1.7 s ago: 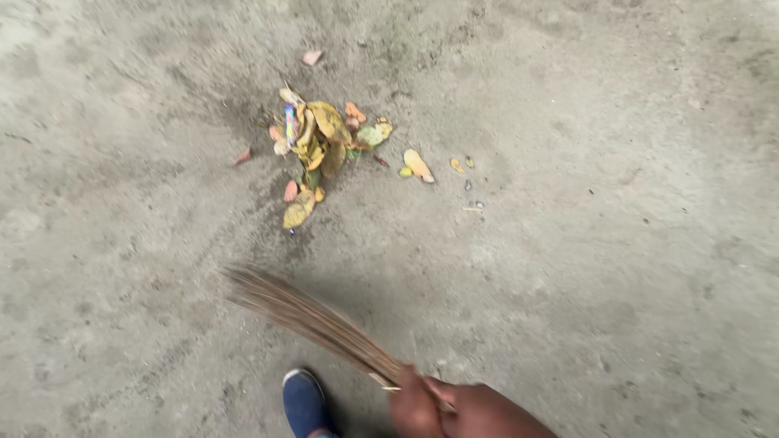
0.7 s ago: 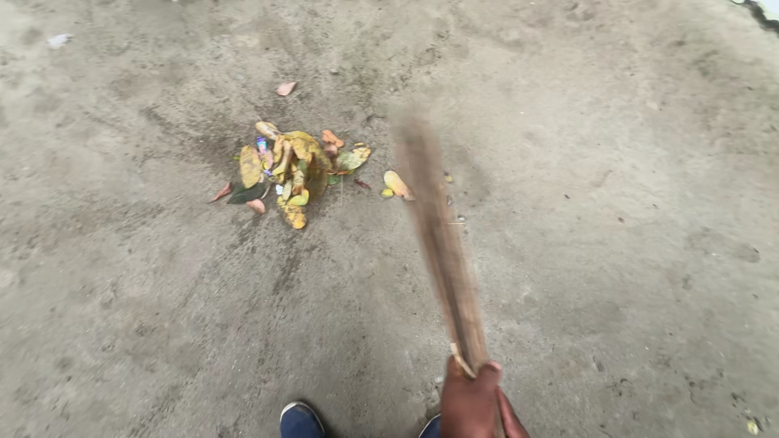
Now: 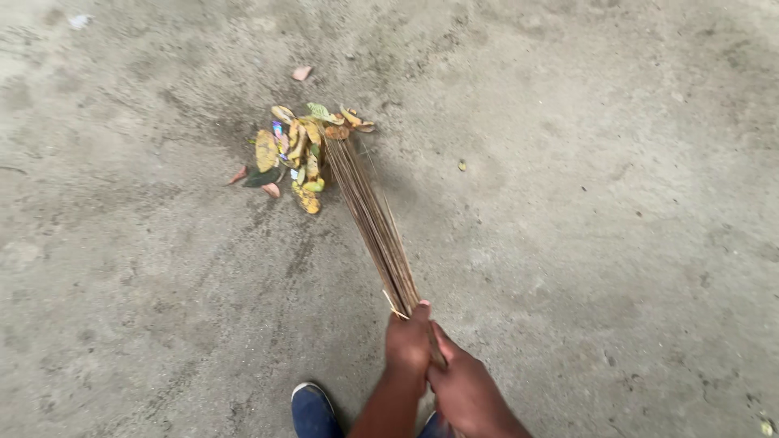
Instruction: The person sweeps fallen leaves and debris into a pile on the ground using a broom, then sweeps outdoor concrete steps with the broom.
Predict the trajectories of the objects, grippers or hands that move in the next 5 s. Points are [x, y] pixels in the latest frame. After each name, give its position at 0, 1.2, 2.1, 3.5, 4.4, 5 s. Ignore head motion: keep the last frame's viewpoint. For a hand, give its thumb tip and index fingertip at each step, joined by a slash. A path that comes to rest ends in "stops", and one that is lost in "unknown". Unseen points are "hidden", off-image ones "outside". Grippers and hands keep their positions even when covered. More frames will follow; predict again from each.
stick broom: [392, 274] [398, 229] [369, 226] [289, 229] [428, 250] [479, 182]
pile of yellow leaves and debris: [299, 150] [307, 140] [307, 140] [307, 140] [307, 140] [371, 60]
left hand: [422, 305]/[421, 316] [414, 254]/[422, 273] [429, 249]/[431, 259] [322, 244]/[337, 254] [471, 266]/[483, 274] [532, 205]/[525, 209]
right hand: [426, 358]/[429, 322] [409, 271]/[407, 261] [442, 253]/[438, 232] [330, 258]/[330, 239] [501, 266]/[495, 274] [576, 242]/[554, 201]

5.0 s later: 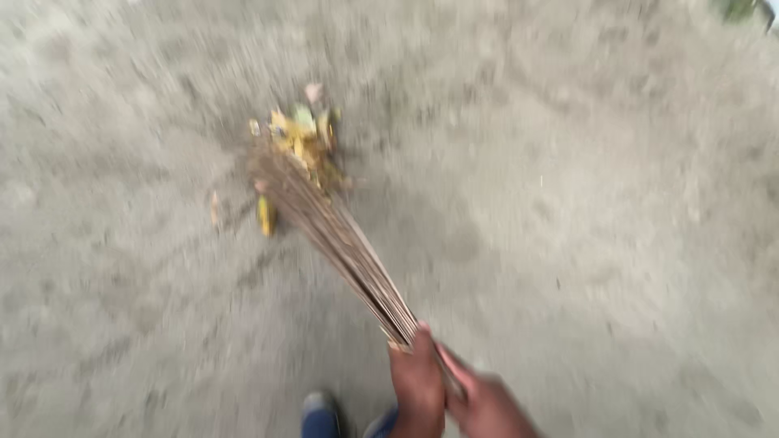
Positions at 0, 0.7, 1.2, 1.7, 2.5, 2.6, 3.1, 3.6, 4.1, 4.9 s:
stick broom: [377, 292] [345, 304] [238, 369] [299, 344] outside outside hidden hidden hidden hidden
pile of yellow leaves and debris: [302, 148] [263, 181] [220, 196] [254, 185] [291, 169] [291, 169] [291, 169] [291, 169] hidden hidden
left hand: [419, 334]/[417, 332] [371, 339]/[377, 350] [263, 408]/[279, 417] [322, 383]/[330, 392] outside outside unknown
right hand: [444, 390]/[440, 337] [372, 399]/[384, 356] outside/[292, 399] outside/[347, 397] outside outside unknown

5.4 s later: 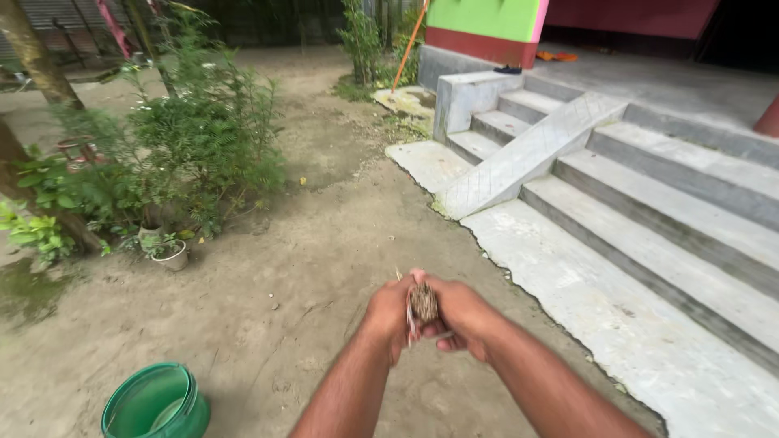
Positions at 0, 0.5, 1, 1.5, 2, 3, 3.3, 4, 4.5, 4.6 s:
stick broom: [422, 302] [392, 175] [380, 133] [368, 105] [402, 86] [477, 68] [527, 77] [593, 93] [619, 117] [623, 120]
left hand: [411, 274]/[420, 290] [390, 163]/[394, 172] [377, 126]/[381, 131] [369, 100]/[370, 107] [403, 90]/[404, 94] [477, 73]/[472, 79] [527, 82]/[521, 92] [595, 99]/[595, 102] [625, 122]/[626, 125] [630, 128]/[631, 132]
right hand: [417, 273]/[411, 309] [391, 157]/[387, 174] [378, 121]/[378, 132] [367, 94]/[364, 102] [401, 76]/[400, 85] [474, 67]/[473, 71] [519, 78]/[521, 81] [589, 90]/[593, 94] [623, 114]/[626, 117] [631, 115]/[628, 119]

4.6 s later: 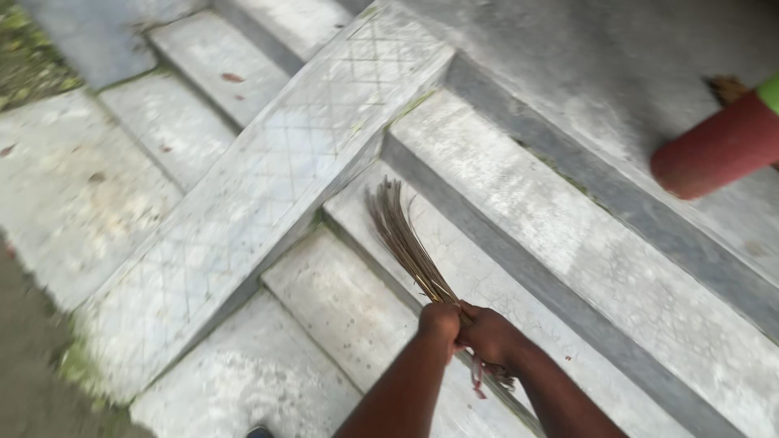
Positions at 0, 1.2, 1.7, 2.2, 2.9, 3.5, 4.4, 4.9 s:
stick broom: [438, 288] outside outside outside outside [94, 15] [244, 2] [199, 34]
left hand: [457, 309]/[460, 311] outside outside outside [16, 292]/[32, 291] [92, 45]/[112, 50] [256, 14]/[270, 22] [203, 36]/[223, 41]
right hand: [456, 332]/[451, 310] outside outside outside [18, 302]/[39, 271] [96, 57]/[131, 46] [252, 14]/[257, 23] [209, 43]/[220, 58]

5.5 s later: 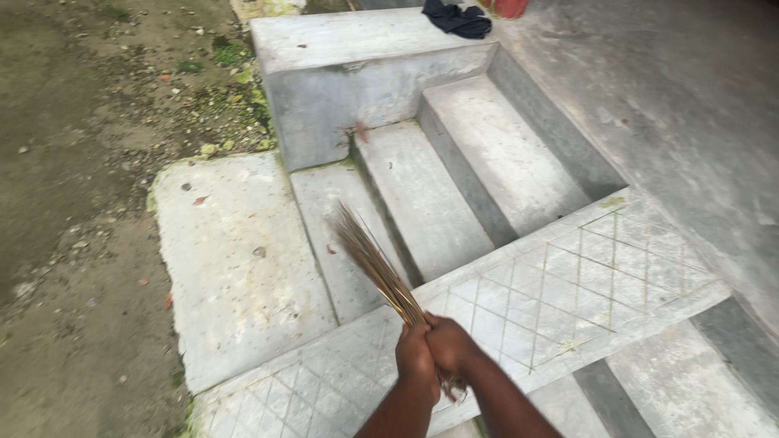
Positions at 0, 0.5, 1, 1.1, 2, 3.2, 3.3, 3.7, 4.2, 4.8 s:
stick broom: [404, 302] [333, 345] [320, 365] [313, 360] [384, 254] [382, 233] [373, 246] [375, 242] [370, 240] [324, 251]
reddish-brown dry leaf: [359, 130] [283, 225] stops
left hand: [420, 322]/[423, 312] [356, 368]/[364, 364] [341, 380]/[358, 383] [337, 382]/[349, 380] [394, 300]/[390, 283] [390, 258]/[396, 258] [387, 264]/[394, 263] [384, 261]/[381, 255] [386, 267]/[379, 263] [335, 272]/[341, 265]
right hand: [423, 325]/[416, 322] [364, 374]/[357, 365] [344, 390]/[335, 392] [341, 390]/[330, 393] [399, 308]/[406, 279] [387, 262]/[387, 259] [387, 264]/[385, 256] [393, 268]/[393, 253] [390, 268]/[388, 248] [342, 276]/[343, 265]

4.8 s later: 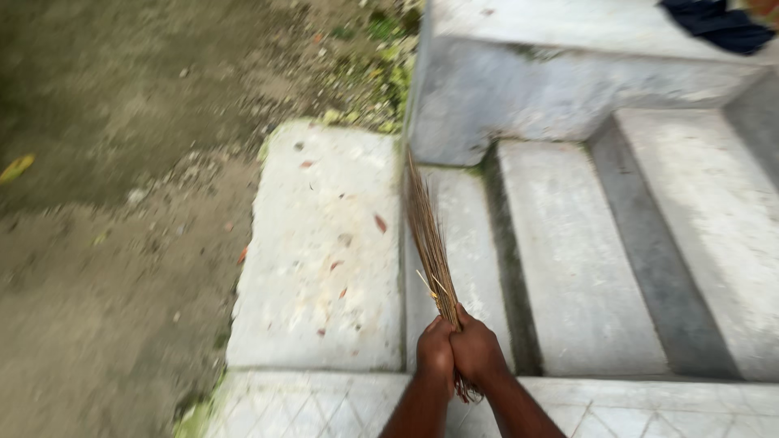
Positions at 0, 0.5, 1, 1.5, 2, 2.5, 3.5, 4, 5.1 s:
stick broom: [441, 285] [358, 353] [239, 426] outside outside outside [168, 295] [217, 264] [197, 297]
small orange leaf: [242, 254] [242, 254] [242, 254] [242, 254] [242, 254] [242, 254] [212, 228] [193, 210] outside
left hand: [448, 322]/[456, 313] [350, 409]/[352, 402] outside outside outside outside [172, 323]/[184, 310] [249, 269]/[258, 271] [234, 312]/[240, 313]
right hand: [457, 333]/[459, 313] [347, 424]/[369, 397] outside outside outside outside [175, 342]/[193, 315] [236, 267]/[250, 275] [224, 311]/[228, 308]

